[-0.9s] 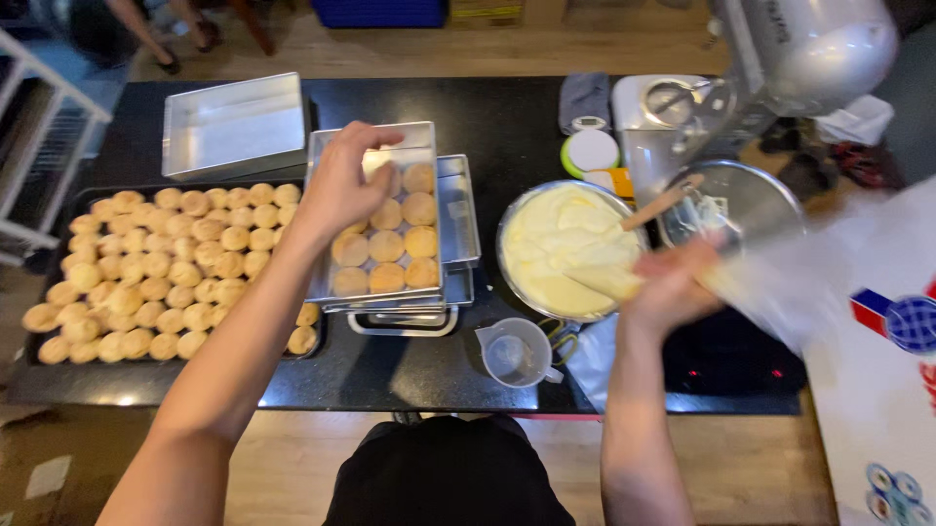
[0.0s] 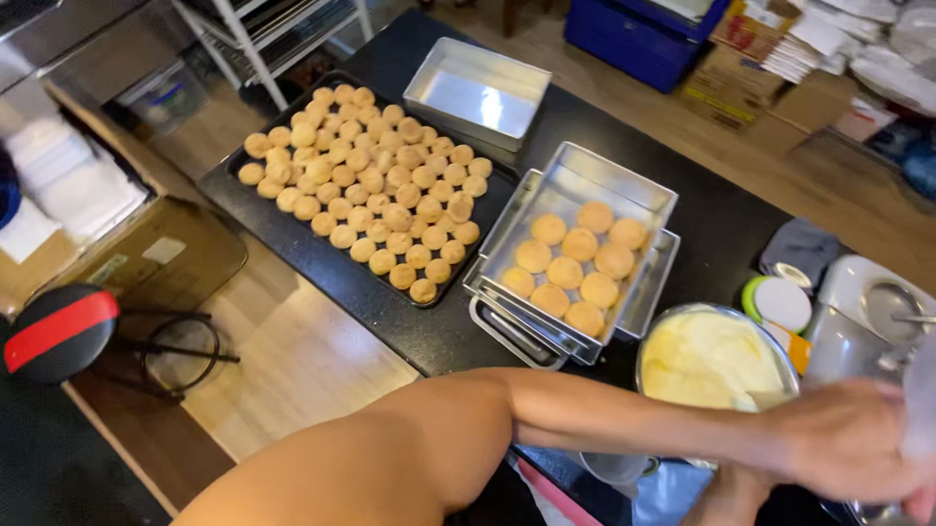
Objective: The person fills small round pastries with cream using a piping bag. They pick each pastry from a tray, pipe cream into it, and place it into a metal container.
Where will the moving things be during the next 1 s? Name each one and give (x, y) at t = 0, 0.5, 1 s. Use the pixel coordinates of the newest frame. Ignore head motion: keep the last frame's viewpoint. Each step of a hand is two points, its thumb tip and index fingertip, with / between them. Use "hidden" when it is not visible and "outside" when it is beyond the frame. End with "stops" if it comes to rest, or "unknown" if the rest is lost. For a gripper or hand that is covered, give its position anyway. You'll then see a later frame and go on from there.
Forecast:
clear piping bag of cream: (910, 409) (746, 396) hidden
left hand: (935, 471)/(902, 488) (464, 148)/(463, 139) (364, 203)/(357, 197)
right hand: (785, 329)/(760, 315) (847, 391)/(812, 369) unknown

